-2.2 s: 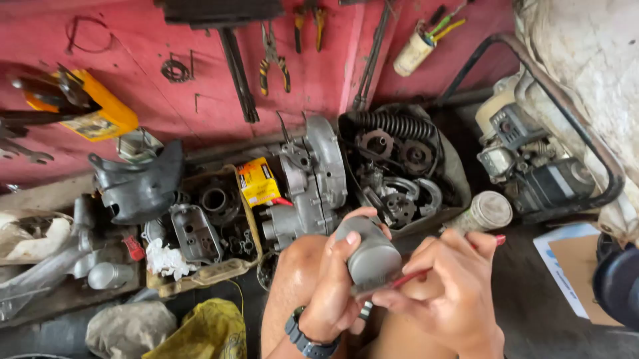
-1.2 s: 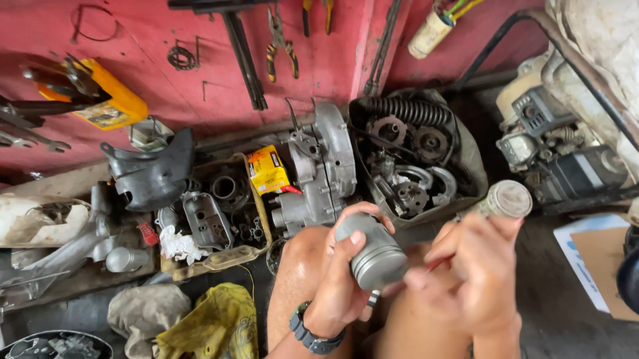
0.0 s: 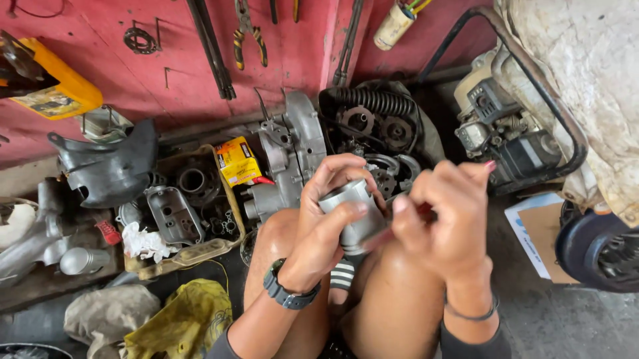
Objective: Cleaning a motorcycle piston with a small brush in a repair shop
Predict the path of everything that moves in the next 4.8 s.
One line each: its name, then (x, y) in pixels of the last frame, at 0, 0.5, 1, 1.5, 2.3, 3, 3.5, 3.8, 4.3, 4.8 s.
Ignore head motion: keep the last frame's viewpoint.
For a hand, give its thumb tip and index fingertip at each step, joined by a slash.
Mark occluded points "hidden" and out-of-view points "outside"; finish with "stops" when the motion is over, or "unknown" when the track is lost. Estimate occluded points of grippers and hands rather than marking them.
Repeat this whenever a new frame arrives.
silver metal piston: (353, 216) (357, 209) (356, 213) (360, 214) (356, 204) (357, 204) (358, 210) (352, 208) (344, 201) (357, 191)
red toothbrush: (423, 209) (423, 212) (432, 214) (435, 218) (428, 207) (435, 203) (450, 195) (415, 210) (387, 223) (399, 220)
left hand: (368, 205)/(364, 167) (378, 204)/(367, 165) (378, 208)/(370, 166) (383, 213)/(378, 169) (379, 207)/(369, 170) (377, 197)/(367, 166) (374, 191)/(364, 165) (347, 187)/(349, 160) (327, 183)/(325, 156) (331, 181)/(332, 142)
right hand: (399, 200)/(421, 216) (399, 204)/(422, 219) (410, 202)/(434, 223) (413, 207)/(432, 222) (410, 197)/(427, 210) (412, 188)/(434, 206) (430, 174)/(448, 200) (404, 216)/(399, 208) (354, 274)/(380, 190) (351, 242)/(396, 187)

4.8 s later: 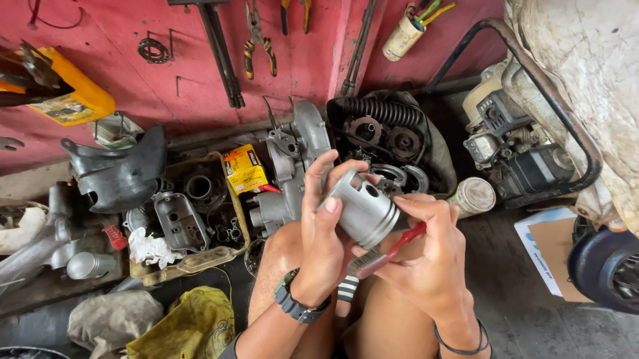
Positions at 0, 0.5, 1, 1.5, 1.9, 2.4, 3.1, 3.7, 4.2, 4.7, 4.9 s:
silver metal piston: (362, 208) (351, 201) (368, 215) (370, 215) (368, 214) (368, 214) (369, 216) (369, 215) (369, 207) stops
red toothbrush: (405, 237) (423, 232) (451, 215) (445, 223) (452, 215) (446, 223) (453, 215) (451, 216) (433, 224) (441, 218) (455, 208)
left hand: (337, 199)/(338, 157) (337, 192)/(369, 183) (362, 204)/(386, 197) (372, 208)/(385, 196) (370, 207)/(384, 195) (368, 206)/(383, 193) (365, 207)/(383, 194) (364, 205)/(383, 197) (376, 199)/(385, 181) (361, 195)/(376, 183) (369, 197)/(375, 179)
right hand: (356, 259)/(402, 204) (385, 267)/(406, 216) (434, 198)/(451, 220) (424, 209)/(446, 230) (434, 198)/(457, 223) (424, 209)/(442, 227) (433, 200)/(454, 225) (432, 198)/(453, 226) (407, 208)/(436, 233) (417, 203)/(439, 224) (434, 189)/(459, 220)

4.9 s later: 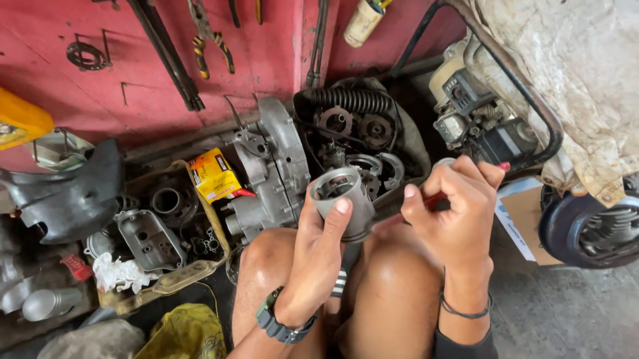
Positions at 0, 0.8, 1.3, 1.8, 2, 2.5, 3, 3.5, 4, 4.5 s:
silver metal piston: (343, 203) (348, 206) (349, 209) (345, 207) (347, 204) (349, 204) (348, 209) (341, 218) (346, 221) (346, 222)
red toothbrush: (431, 200) (419, 211) (409, 217) (431, 200) (415, 211) (415, 215) (426, 208) (424, 207) (418, 222) (429, 215)
left hand: (342, 199)/(348, 177) (345, 205)/(351, 180) (350, 205)/(355, 186) (339, 201)/(352, 180) (346, 202)/(352, 179) (347, 201)/(352, 174) (341, 202)/(355, 182) (333, 212)/(351, 192) (332, 209)/(362, 201) (321, 206)/(356, 197)
right hand: (409, 182)/(436, 211) (389, 200)/(417, 219) (383, 206)/(410, 224) (410, 184)/(432, 210) (391, 197)/(416, 218) (383, 199)/(417, 224) (404, 193)/(427, 217) (404, 193)/(425, 217) (397, 208)/(420, 229) (412, 200)/(437, 222)

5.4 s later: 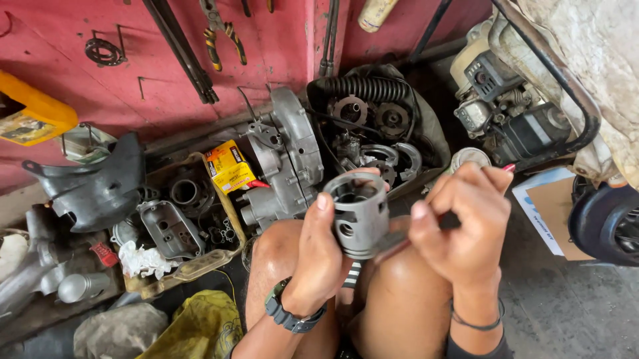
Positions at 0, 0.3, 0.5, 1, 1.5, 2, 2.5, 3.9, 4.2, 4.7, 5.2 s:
silver metal piston: (358, 214) (354, 215) (357, 214) (358, 215) (361, 222) (363, 227) (361, 233) (356, 222) (354, 217) (355, 213) (343, 227)
red toothbrush: (439, 217) (425, 221) (442, 209) (446, 207) (450, 204) (444, 212) (443, 217) (448, 206) (451, 204) (441, 205) (431, 222)
left hand: (325, 195)/(375, 177) (324, 194)/(371, 175) (326, 193)/(372, 177) (329, 198)/(372, 178) (335, 196)/(383, 186) (337, 198)/(385, 194) (338, 209)/(387, 198) (325, 194)/(372, 180) (328, 199)/(358, 172) (330, 194)/(356, 172) (310, 194)/(361, 188)
right hand: (418, 204)/(442, 224) (400, 206)/(427, 228) (424, 190)/(448, 217) (424, 190)/(450, 217) (429, 184)/(459, 214) (421, 186)/(442, 215) (422, 195)/(441, 221) (427, 187)/(451, 214) (430, 182)/(454, 213) (425, 180)/(444, 210) (405, 204)/(429, 231)

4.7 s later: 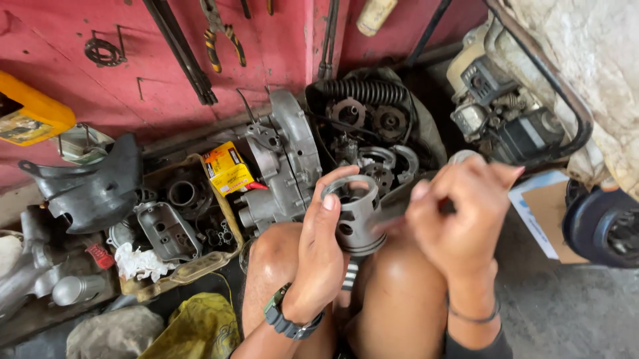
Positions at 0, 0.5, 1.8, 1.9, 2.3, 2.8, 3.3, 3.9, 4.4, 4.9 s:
silver metal piston: (354, 213) (343, 227) (337, 216) (336, 215) (358, 238) (375, 273) (356, 255) (358, 229) (369, 242) (377, 246)
red toothbrush: (439, 205) (429, 222) (432, 222) (439, 216) (434, 240) (453, 265) (482, 227) (396, 239) (402, 251) (413, 243)
left hand: (330, 195)/(355, 172) (310, 194)/(360, 188) (337, 230)/(332, 187) (344, 238)/(328, 185) (398, 283)/(364, 189) (408, 315)/(395, 240) (389, 290)/(369, 215) (390, 237)/(363, 193) (398, 256)/(381, 208) (403, 259)/(392, 213)
right hand: (423, 181)/(442, 210) (404, 204)/(428, 230) (434, 212)/(432, 213) (444, 223)/(435, 214) (439, 239)/(434, 233) (439, 269)/(429, 274) (484, 228)/(482, 226) (412, 257)/(407, 242) (431, 263)/(417, 257) (442, 256)/(427, 235)

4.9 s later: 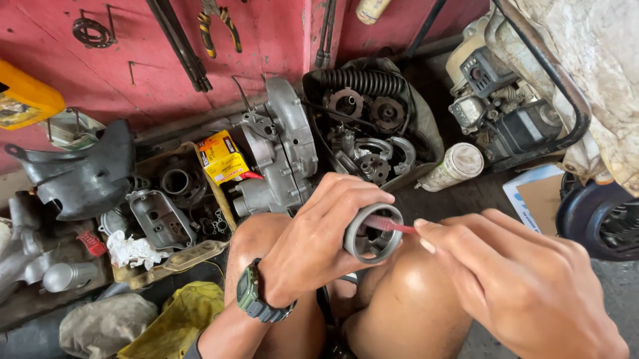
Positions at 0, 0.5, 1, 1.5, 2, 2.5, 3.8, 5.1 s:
silver metal piston: (372, 233) (375, 233) (368, 242) (369, 251) (366, 251) (375, 255) (361, 214) (366, 206)
red toothbrush: (409, 230) (403, 243) (469, 210) (438, 212) (419, 228) (429, 224) (389, 216) (391, 209)
left hand: (399, 246)/(389, 199) (397, 247)/(390, 201) (397, 274)/(370, 203) (390, 304)/(377, 221) (389, 304)/(384, 224) (395, 307)/(389, 227) (392, 222)/(350, 179) (391, 208)/(347, 179)
right hand: (438, 244)/(423, 222) (435, 265)/(422, 247) (484, 199)/(487, 214) (448, 187)/(461, 206) (424, 223)/(437, 210) (440, 220)/(439, 201) (414, 250)/(402, 226) (419, 245)/(404, 213)

